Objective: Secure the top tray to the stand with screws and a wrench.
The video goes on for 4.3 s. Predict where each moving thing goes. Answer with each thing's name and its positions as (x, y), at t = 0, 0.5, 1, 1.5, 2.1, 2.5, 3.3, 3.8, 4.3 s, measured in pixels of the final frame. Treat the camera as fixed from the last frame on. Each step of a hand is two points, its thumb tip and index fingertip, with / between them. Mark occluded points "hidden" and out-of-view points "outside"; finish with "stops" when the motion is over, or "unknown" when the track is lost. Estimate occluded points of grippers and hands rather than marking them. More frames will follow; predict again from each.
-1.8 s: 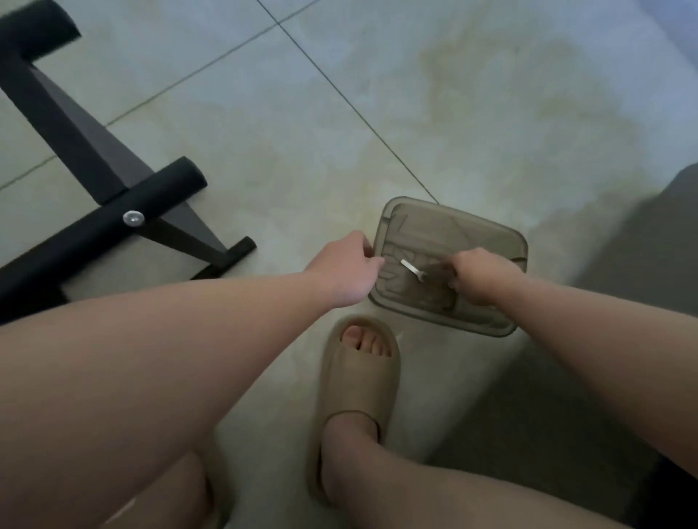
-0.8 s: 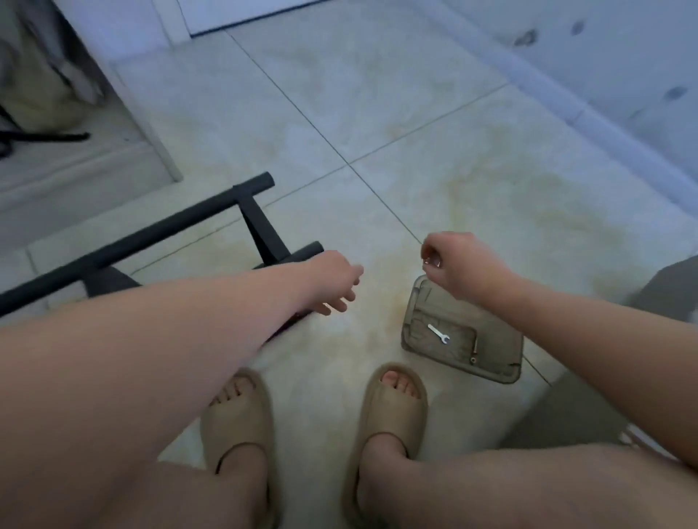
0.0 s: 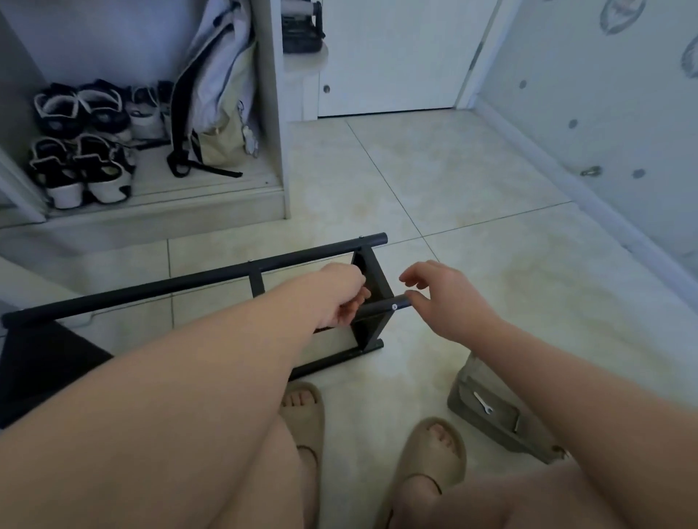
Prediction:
black metal stand with trays: (224, 294) (232, 306) (239, 354) (215, 382) (223, 371) (222, 373) (219, 382) stops
left hand: (357, 285)/(365, 298) (329, 317)/(336, 318) (312, 443)/(320, 444) outside (305, 510)/(345, 507) (337, 489)/(339, 490) (333, 489)/(334, 492) outside outside
right hand: (410, 289)/(402, 277) (390, 310)/(378, 278) (385, 469)/(390, 396) outside/(377, 456) outside/(377, 452) outside/(377, 453) outside/(383, 445) outside/(381, 439) outside/(379, 435)

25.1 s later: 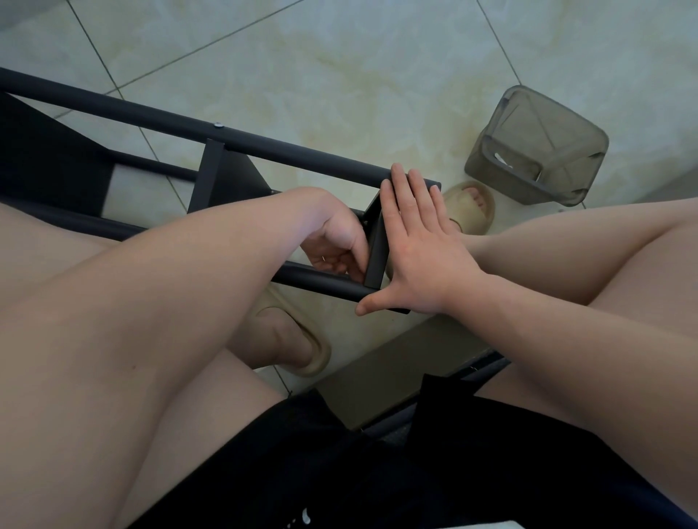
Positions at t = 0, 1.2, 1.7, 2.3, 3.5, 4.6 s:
black metal stand with trays: (212, 181) (211, 181) (202, 172) (148, 102) (225, 98) (245, 23)
left hand: (362, 279)/(362, 281) (359, 279)/(366, 278) (361, 227)/(363, 229) (250, 116)/(264, 113) (239, 9)/(246, 1) (515, 60)/(521, 2)
right hand: (349, 309)/(387, 176) (349, 309)/(387, 176) (359, 276)/(382, 144) (364, 123)/(374, 49) outside (563, 76)/(596, 12)

